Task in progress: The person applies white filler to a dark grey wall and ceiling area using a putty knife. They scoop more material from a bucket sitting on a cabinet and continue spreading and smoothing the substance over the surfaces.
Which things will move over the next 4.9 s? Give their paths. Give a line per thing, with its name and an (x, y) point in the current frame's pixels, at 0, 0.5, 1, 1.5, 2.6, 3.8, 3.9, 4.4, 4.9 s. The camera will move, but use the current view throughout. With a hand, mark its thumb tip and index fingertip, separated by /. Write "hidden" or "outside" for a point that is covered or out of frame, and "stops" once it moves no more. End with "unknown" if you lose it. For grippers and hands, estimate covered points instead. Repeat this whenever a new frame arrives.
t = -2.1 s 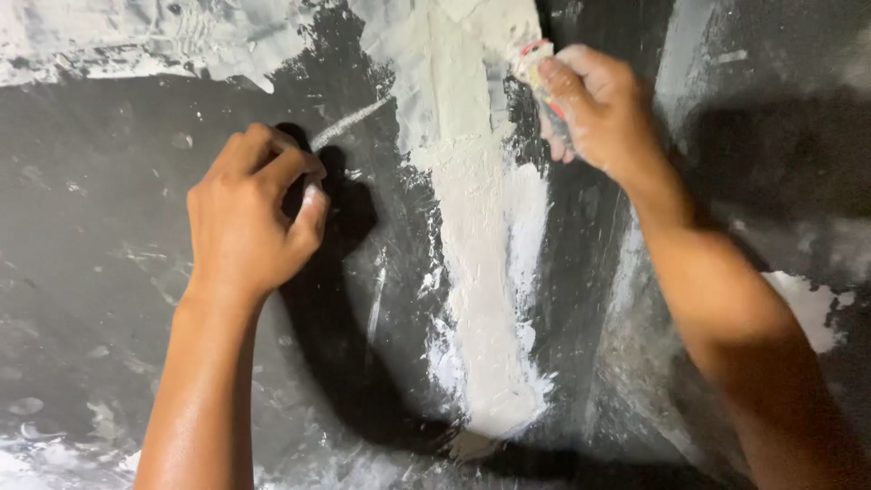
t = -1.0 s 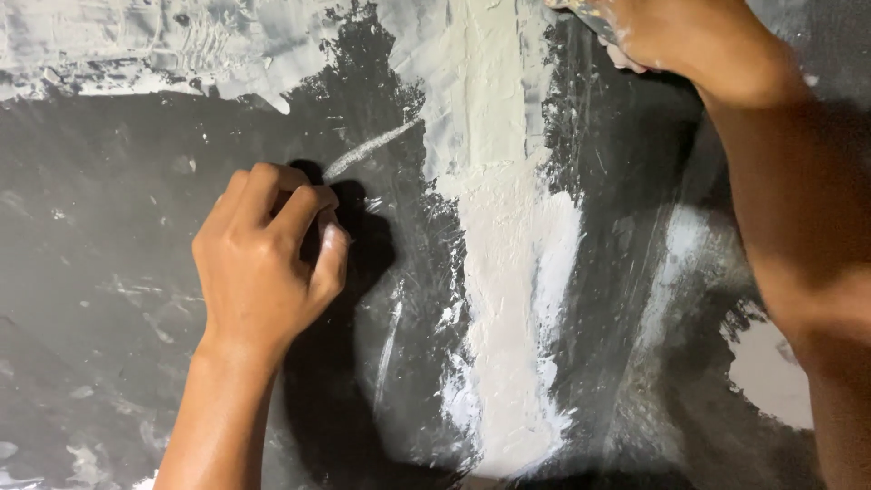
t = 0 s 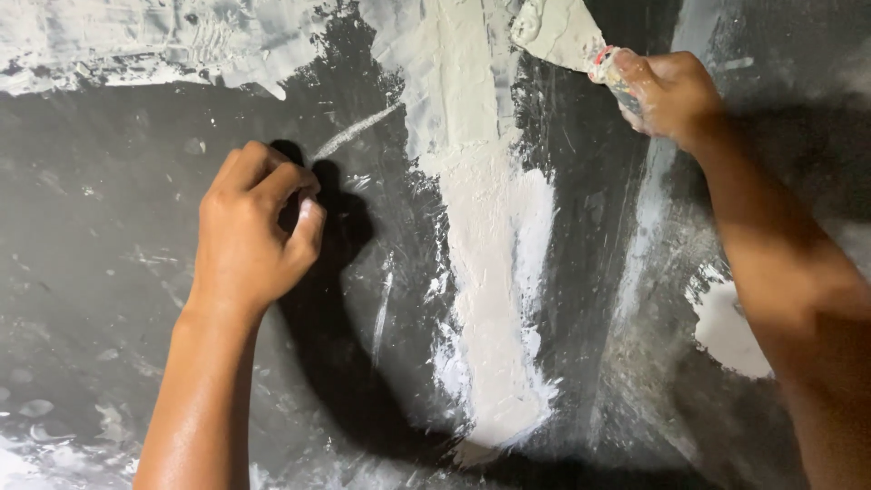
putty knife with red and grey handle: (603, 64) (551, 17) (613, 78) (527, 88) (551, 110) (490, 96) (464, 92) (481, 76) (445, 79)
left hand: (310, 201)/(309, 188) (313, 208)/(314, 191) (318, 201)/(313, 195) (315, 203)/(314, 196) (314, 203)/(310, 195) (342, 201)/(333, 193) (364, 211)/(358, 197) (497, 245)/(467, 143) (476, 206)/(439, 142)
right hand: (617, 54)/(607, 92) outside/(577, 36) (626, 90)/(606, 122) (531, 104)/(534, 130) (561, 124)/(549, 159) (506, 123)/(477, 142) (480, 118)/(461, 111) (494, 106)/(481, 104) (450, 108)/(442, 112)

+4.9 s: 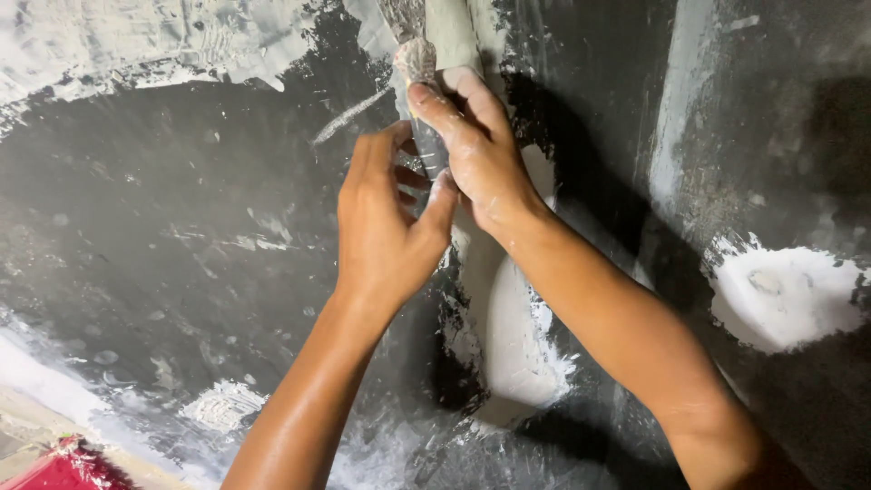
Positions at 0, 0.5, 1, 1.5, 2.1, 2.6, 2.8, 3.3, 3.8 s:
putty knife with red and grey handle: (416, 63) (396, 37) outside outside outside outside (306, 4) (298, 39) (374, 73)
left hand: (446, 178)/(411, 121) (376, 148)/(350, 103) (300, 2)/outside (306, 9)/(270, 10) (302, 15)/(249, 31) (302, 11)/(250, 39) (292, 24)/(251, 53) (266, 100)/(228, 127) (393, 169)/(359, 185)
right hand: (420, 89)/(419, 93) (385, 59)/(377, 76) outside outside outside outside/(313, 14) outside/(302, 15) (291, 32)/(285, 90) (381, 95)/(370, 106)

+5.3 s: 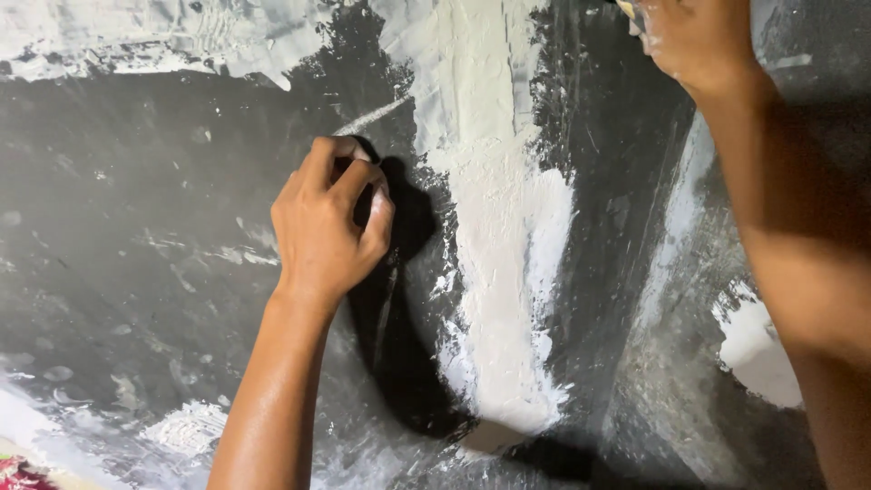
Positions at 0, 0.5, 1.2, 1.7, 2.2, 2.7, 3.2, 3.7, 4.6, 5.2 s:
putty knife with red and grey handle: (630, 10) (622, 18) (609, 30) (398, 39) (392, 21) (387, 39) (383, 29) (383, 18) outside (410, 5)
left hand: (379, 196)/(373, 182) (380, 197)/(375, 183) (379, 200)/(374, 186) (363, 115)/(362, 119) (383, 50)/(370, 92) (376, 72)/(377, 110) (359, 58)/(375, 118) (375, 56)/(403, 102) (383, 113)/(409, 119) (394, 128)/(393, 123)
right hand: outside/(627, 7) outside/(587, 13) (623, 35)/(609, 57) (427, 4)/(435, 21) outside/(421, 7) outside/(415, 17) outside/(412, 8) outside/(400, 7) (373, 34)/outside (393, 23)/outside

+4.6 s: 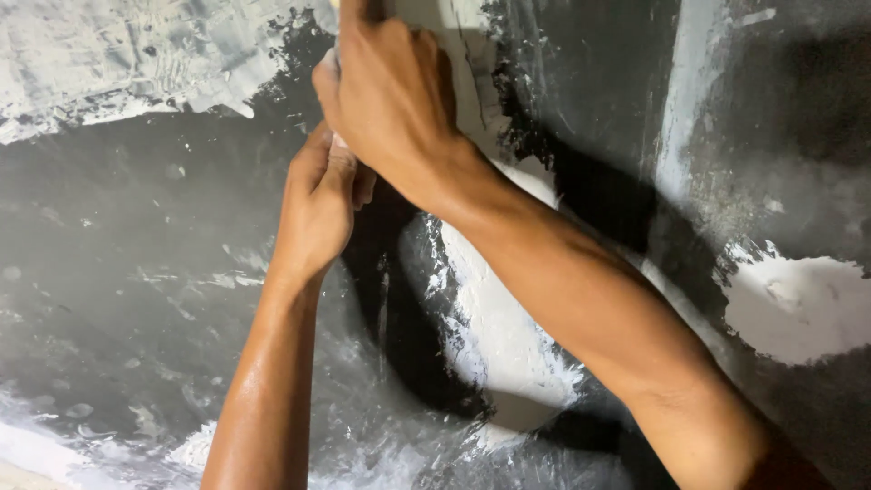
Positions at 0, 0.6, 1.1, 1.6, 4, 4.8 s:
putty knife with red and grey handle: (332, 14) (353, 22) (371, 7) hidden (471, 27) hidden
left hand: (346, 128)/(375, 129) (355, 142)/(357, 136) (356, 103)/(316, 106) (320, 94)/(285, 87) (378, 237)/(375, 220) (355, 247)/(354, 233)
right hand: (328, 51)/(352, 3) (337, 43)/(358, 14) (348, 21)/(387, 10) (301, 13)/outside (456, 44)/(484, 3) unknown

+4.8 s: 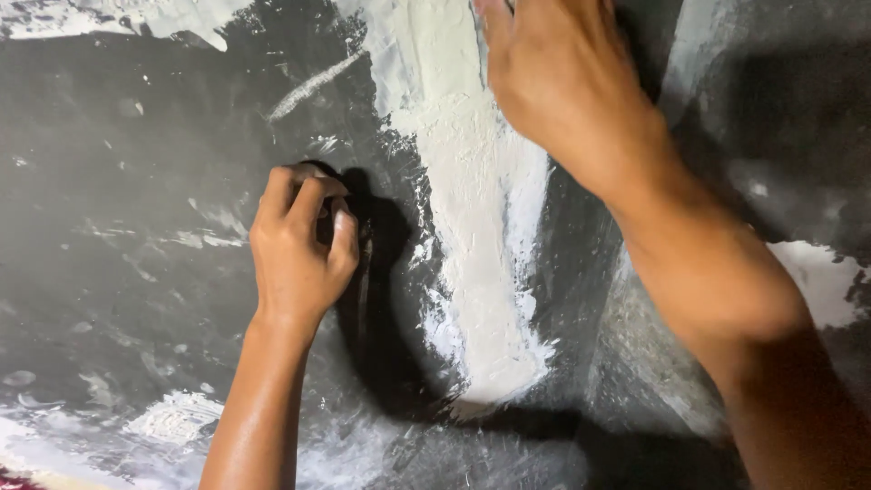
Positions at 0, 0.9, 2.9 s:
putty knife with red and grey handle: hidden (519, 19) (506, 64)

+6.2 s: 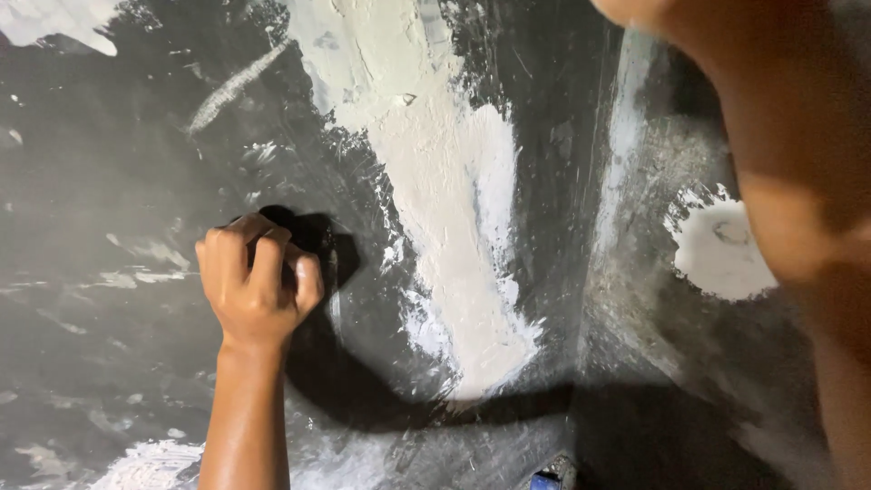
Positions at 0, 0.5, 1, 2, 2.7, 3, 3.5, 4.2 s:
putty knife with red and grey handle: hidden hidden hidden hidden (392, 90) (480, 199) (512, 159) (562, 98)
left hand: (299, 248)/(284, 236) (293, 248)/(282, 235) (289, 251)/(279, 243) (292, 256)/(278, 244) (288, 256)/(275, 243) (291, 264)/(277, 253) stops

